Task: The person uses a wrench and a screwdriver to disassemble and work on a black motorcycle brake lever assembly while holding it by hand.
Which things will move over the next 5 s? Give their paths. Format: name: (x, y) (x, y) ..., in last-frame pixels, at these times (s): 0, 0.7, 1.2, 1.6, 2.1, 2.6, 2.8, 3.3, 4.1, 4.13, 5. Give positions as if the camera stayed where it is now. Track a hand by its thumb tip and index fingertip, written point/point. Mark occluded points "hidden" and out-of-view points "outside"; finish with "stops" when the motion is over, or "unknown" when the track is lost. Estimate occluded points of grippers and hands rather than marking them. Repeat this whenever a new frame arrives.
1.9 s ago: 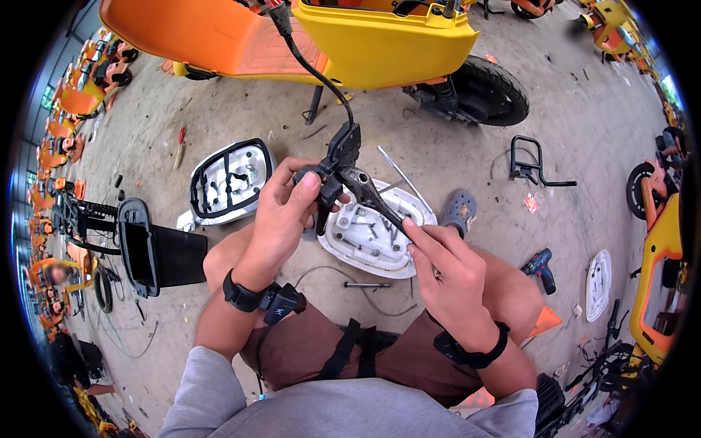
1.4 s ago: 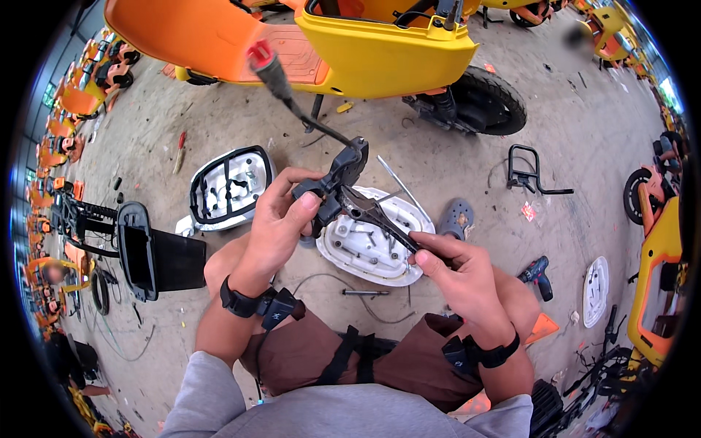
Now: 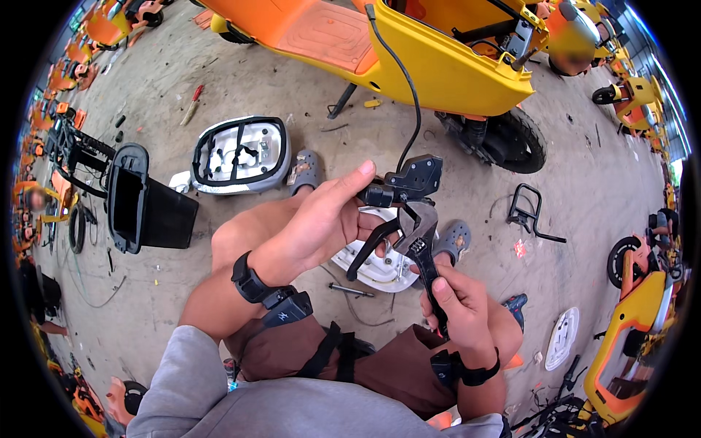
black brake lever assembly with cable: (401, 191) (399, 207) (399, 201) (400, 224) (402, 201) (401, 180) (401, 187) (399, 243) (407, 194) (407, 196) (404, 228)
adjustable wrench: (424, 261) (424, 259) (403, 262) (433, 262) (466, 263) (413, 243) (422, 246) (445, 267) (421, 246) (420, 247) (442, 250)
left hand: (359, 155)/(397, 189) (369, 171)/(387, 218) (360, 166)/(388, 204) (374, 181)/(388, 226) (364, 167)/(396, 203) (357, 173)/(390, 171) (351, 174)/(388, 182) (381, 204)/(386, 241) (382, 217)/(391, 181) (380, 217)/(390, 182) (380, 216)/(397, 224)
right hand: (435, 279)/(415, 269) (432, 275)/(427, 262) (406, 274)/(394, 283) (442, 273)/(439, 260) (471, 269)/(461, 254) (416, 260)/(406, 242) (428, 261)/(421, 247) (467, 273)/(462, 258) (424, 261)/(416, 243) (425, 261)/(418, 243) (458, 260)/(457, 248)

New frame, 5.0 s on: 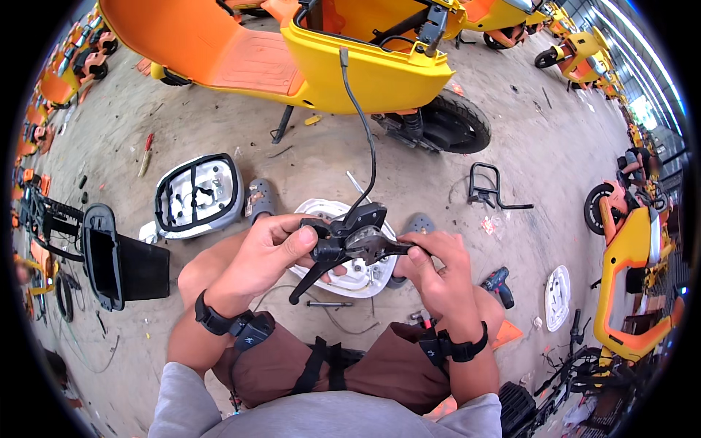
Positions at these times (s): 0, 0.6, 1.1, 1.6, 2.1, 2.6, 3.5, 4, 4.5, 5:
black brake lever assembly with cable: (342, 235) (325, 204) (302, 190) (313, 195) (314, 201) (314, 201) (299, 198) (303, 196) (307, 199) (313, 199)
adjustable wrench: (391, 247) (380, 239) (366, 243) (385, 250) (379, 257) (375, 260) (363, 254) (359, 248) (370, 255) (375, 256)
left hand: (313, 229)/(338, 233) (292, 202)/(314, 203) (296, 209)/(287, 180) (306, 218)/(303, 181) (316, 232)/(310, 187) (314, 233)/(306, 188) (304, 224)/(296, 186) (296, 216)/(294, 188) (306, 225)/(299, 190) (312, 225)/(306, 189)
right hand: (410, 253)/(406, 241) (399, 246)/(393, 243) (380, 261)/(370, 243) (404, 269)/(385, 246) (398, 270)/(379, 247) (394, 273)/(372, 250) (385, 273)/(365, 246) (375, 273)/(362, 237) (387, 280)/(375, 246) (391, 276)/(375, 244)

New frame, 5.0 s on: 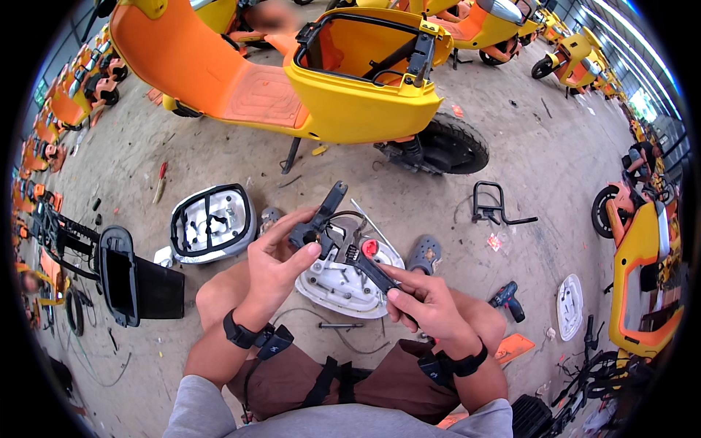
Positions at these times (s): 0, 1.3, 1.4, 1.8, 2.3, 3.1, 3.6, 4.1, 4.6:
black brake lever assembly with cable: (318, 224) (317, 224) (318, 224) (318, 225) (316, 217) (307, 214) (302, 214) (308, 215) (326, 224)
adjustable wrench: (376, 274) (372, 272) (372, 271) (365, 259) (364, 255) (361, 259) (358, 259) (356, 267) (343, 267)
left hand: (318, 247)/(312, 216) (319, 245)/(312, 216) (319, 244)/(313, 215) (313, 237)/(309, 217) (314, 237)/(310, 216) (290, 221)/(298, 223) (304, 230)/(298, 226) (300, 225)/(299, 225) (307, 238)/(314, 233)
right hand: (390, 292)/(376, 264) (384, 293)/(373, 261) (385, 293)/(375, 260) (384, 291)/(379, 261) (386, 276)/(378, 259) (375, 282)/(380, 250) (373, 284)/(375, 255) (368, 287)/(370, 261) (354, 288)/(357, 258)

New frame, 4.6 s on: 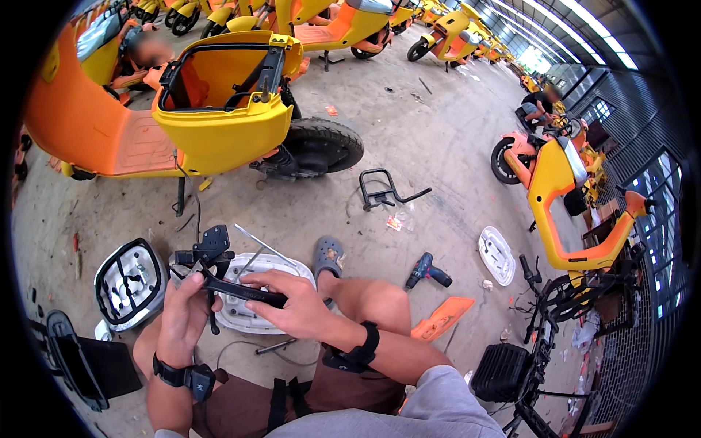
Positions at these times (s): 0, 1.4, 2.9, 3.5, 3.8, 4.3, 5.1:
adjustable wrench: (235, 289) (227, 283) (228, 274) (216, 283) (238, 282) (250, 286) (255, 275)
left hand: (196, 271)/(203, 265) (200, 263)/(202, 260) (206, 263)/(202, 263) (200, 264)/(202, 265) (205, 267)/(202, 251) (165, 251)/(196, 256) (176, 255)/(196, 254)

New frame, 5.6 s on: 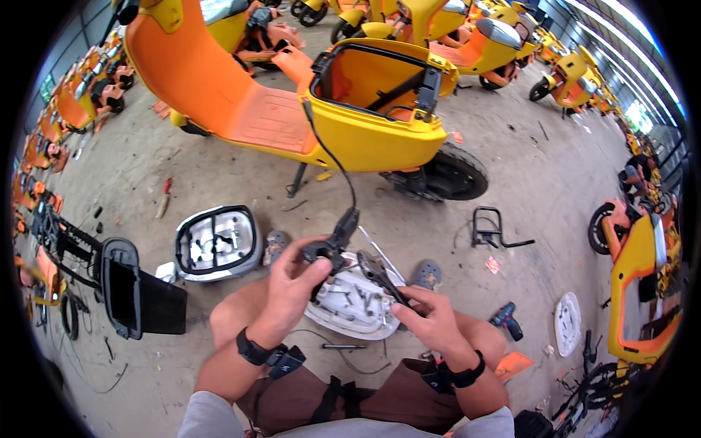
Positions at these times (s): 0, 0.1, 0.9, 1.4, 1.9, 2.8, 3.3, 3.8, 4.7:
black brake lever assembly with cable: (333, 247) (332, 249) (335, 253) (336, 254) (337, 256) (338, 257) (337, 258) (332, 262) (331, 266)
adjustable wrench: (388, 285) (384, 283) (378, 302) (380, 303) (385, 305) (369, 294) (370, 295) (366, 294) (364, 291)
left hand: (328, 262)/(328, 240) (329, 269)/(327, 240) (334, 278)/(326, 243) unknown
right hand: (394, 306)/(392, 294) (391, 308)/(387, 297) (387, 307)/(364, 308) (389, 305)/(364, 310) (395, 301)/(366, 312) (382, 310)/(382, 313) (380, 311)/(380, 321) (376, 313)/(374, 301) (377, 311)/(380, 297)

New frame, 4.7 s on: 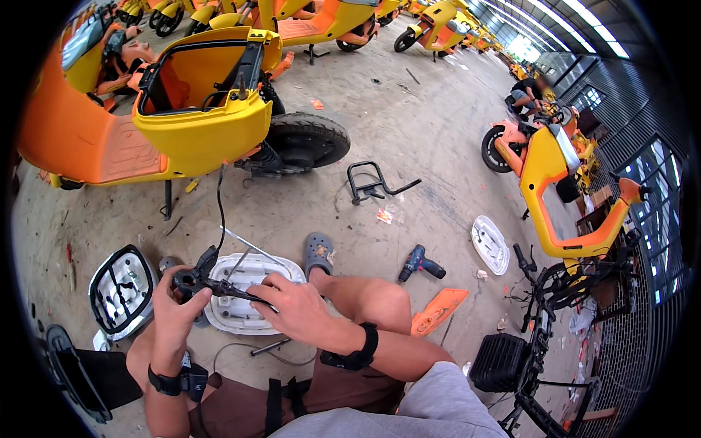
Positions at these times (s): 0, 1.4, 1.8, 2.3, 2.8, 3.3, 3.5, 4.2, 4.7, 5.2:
black brake lever assembly with cable: (196, 277) (184, 274) stops
adjustable wrench: (234, 291) (243, 300) (236, 306) stops
left hand: (208, 291)/(192, 271) (211, 301)/(177, 263) (206, 302)/(178, 269) (199, 299)/(168, 268) (209, 302)/(179, 268) (200, 298)/(179, 270) (199, 296)/(179, 268) (193, 295)/(175, 263) (183, 286)/(174, 259) (183, 285)/(182, 266)
right hand: (255, 306)/(252, 292) (246, 314)/(242, 296) (239, 321)/(235, 302) (239, 320)/(233, 294) (241, 320)/(237, 295) stops

